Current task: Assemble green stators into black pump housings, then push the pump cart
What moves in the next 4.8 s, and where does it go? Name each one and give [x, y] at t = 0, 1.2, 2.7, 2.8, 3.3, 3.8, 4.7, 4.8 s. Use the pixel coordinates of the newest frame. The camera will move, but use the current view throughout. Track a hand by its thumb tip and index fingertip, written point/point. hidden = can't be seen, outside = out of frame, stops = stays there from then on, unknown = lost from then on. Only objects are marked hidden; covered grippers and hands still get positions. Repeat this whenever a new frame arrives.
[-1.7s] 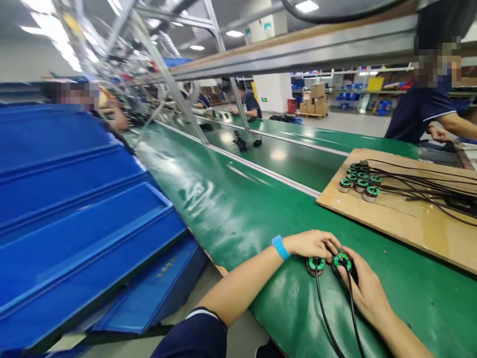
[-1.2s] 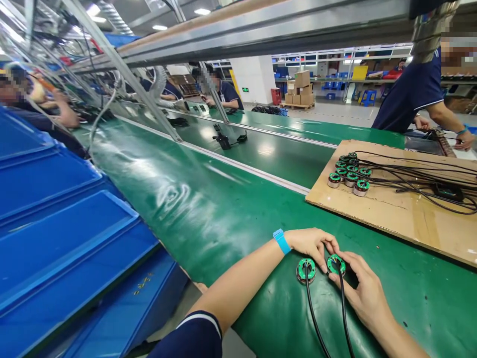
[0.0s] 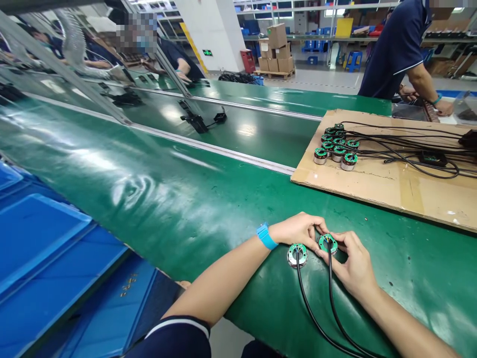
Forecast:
green stator with black cable: [328, 244] [327, 245] [301, 257] [301, 258] [301, 257] [302, 257] [320, 246] [320, 246]
black pump housing: [196, 122] [196, 122] [196, 122] [196, 122] [196, 122] [196, 122] [196, 122] [226, 148]
left hand: [325, 259]/[325, 238] [321, 264]/[325, 239] [304, 278]/[303, 229] [304, 277]/[304, 231] [308, 276]/[308, 240] [307, 278]/[305, 231] unknown
right hand: [322, 252]/[330, 240] [324, 256]/[326, 238] [298, 264]/[300, 245] [299, 264]/[301, 245] [299, 264]/[301, 246] [298, 270]/[303, 241] [316, 263]/[323, 232] [315, 261]/[321, 233]

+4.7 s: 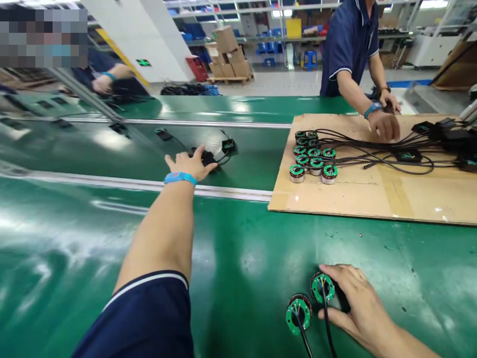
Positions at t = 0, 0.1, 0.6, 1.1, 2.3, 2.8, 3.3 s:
green stator with black cable: [322, 288] [322, 288] [397, 345] outside outside outside hidden
black pump housing: [206, 158] [213, 167] [288, 268] outside outside outside outside
right hand: [322, 310]/[321, 270] [320, 309]/[319, 271] outside/[398, 313] outside outside outside outside

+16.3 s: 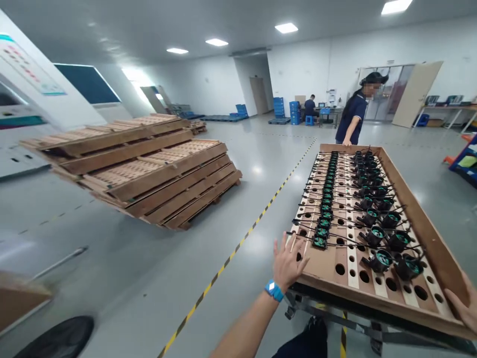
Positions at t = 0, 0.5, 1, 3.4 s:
wheeled cart with wooden tray of pumps: [350, 217] [353, 223] [351, 223] [329, 212]
left hand: [309, 253]/[305, 237] [300, 245]/[296, 233] [292, 231]/[286, 222] [283, 220]/[281, 211]

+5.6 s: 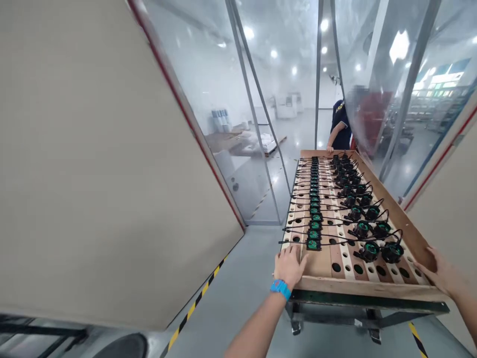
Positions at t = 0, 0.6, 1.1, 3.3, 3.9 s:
wheeled cart with wooden tray of pumps: [337, 217] [353, 212] [363, 213] [349, 203] [357, 210]
left hand: [306, 254]/[299, 250] [311, 249]/[302, 239] [317, 251]/[310, 246] [321, 235]/[320, 228] [329, 248]/[327, 235]
right hand: [417, 259]/[426, 246] [423, 258]/[420, 258] [426, 263]/[433, 271] [411, 247]/[411, 251] [422, 261]/[423, 264]

